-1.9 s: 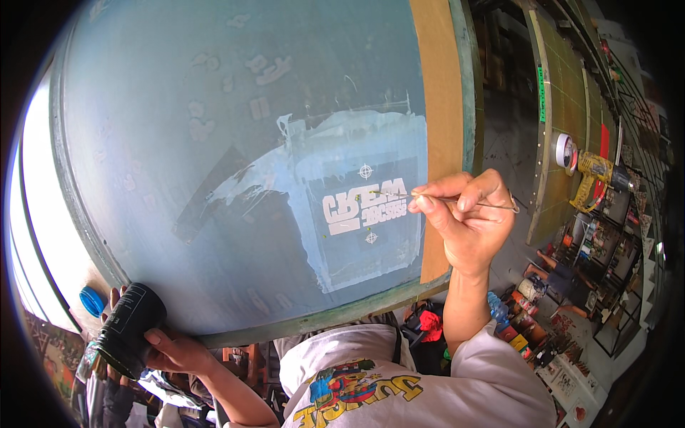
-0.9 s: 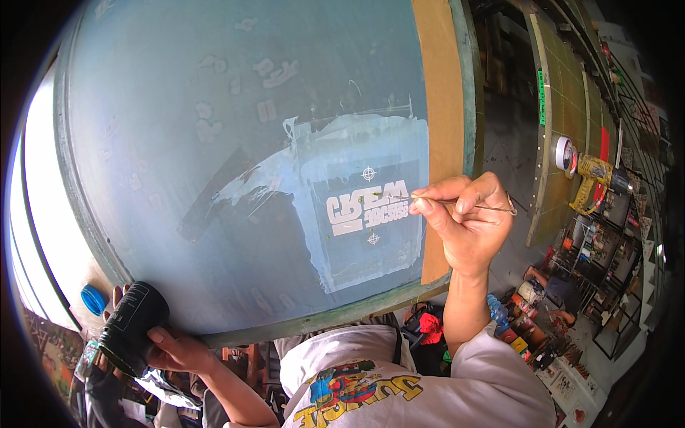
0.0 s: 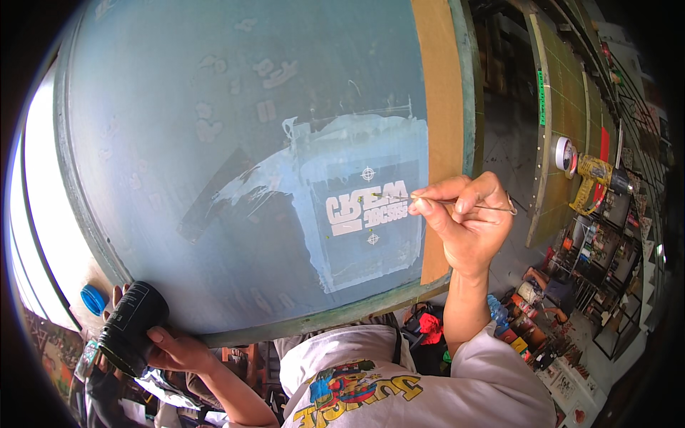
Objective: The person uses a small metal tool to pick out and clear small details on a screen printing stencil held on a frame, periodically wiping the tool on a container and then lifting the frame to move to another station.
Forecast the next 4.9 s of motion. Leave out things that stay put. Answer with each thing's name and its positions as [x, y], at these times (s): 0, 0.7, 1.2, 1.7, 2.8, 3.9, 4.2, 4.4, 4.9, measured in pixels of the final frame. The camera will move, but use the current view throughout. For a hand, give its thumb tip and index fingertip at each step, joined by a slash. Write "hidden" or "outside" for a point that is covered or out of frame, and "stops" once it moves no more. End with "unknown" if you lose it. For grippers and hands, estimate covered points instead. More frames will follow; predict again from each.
thin metal picking tool: [454, 203] [464, 216] [450, 219] [443, 213] stops
right hand: [425, 203]/[459, 206] [444, 216]/[479, 222] [422, 219]/[459, 221] [417, 215]/[450, 215] stops

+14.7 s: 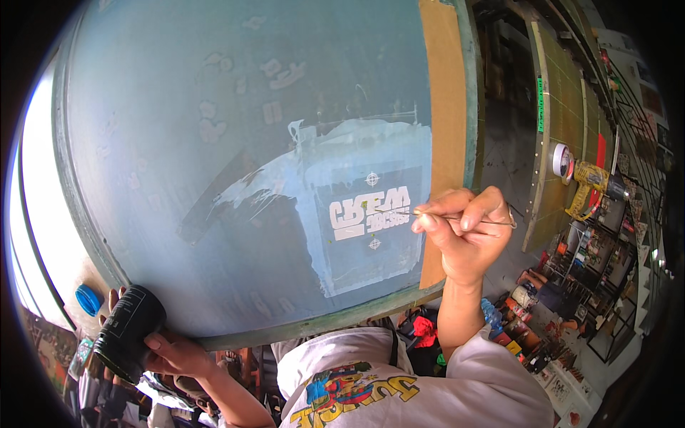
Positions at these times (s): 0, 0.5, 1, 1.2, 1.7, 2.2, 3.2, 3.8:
thin metal picking tool: [452, 218] [508, 193] [494, 222] [489, 222] [460, 233] [444, 228] [436, 256] [457, 247]
right hand: [427, 218]/[465, 221] [509, 197]/[525, 204] [485, 214]/[505, 208] [479, 218]/[502, 208] [439, 228]/[475, 226] [421, 226]/[459, 229] [409, 252]/[441, 258] [436, 243]/[466, 248]

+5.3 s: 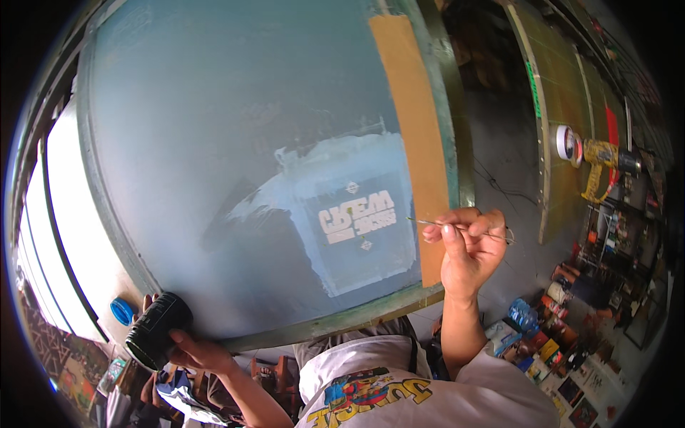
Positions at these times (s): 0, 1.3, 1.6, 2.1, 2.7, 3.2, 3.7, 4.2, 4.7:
thin metal picking tool: [460, 228] [471, 223] [470, 219] [467, 217] [467, 221] [459, 224] [456, 218] [458, 207] [456, 207]
right hand: [445, 228]/[472, 228] [449, 220]/[481, 211] [448, 217]/[478, 209] [448, 214]/[477, 206] [439, 221]/[471, 207] [431, 225]/[463, 213] [430, 219]/[457, 211] [430, 201]/[454, 203] [429, 201]/[451, 203]

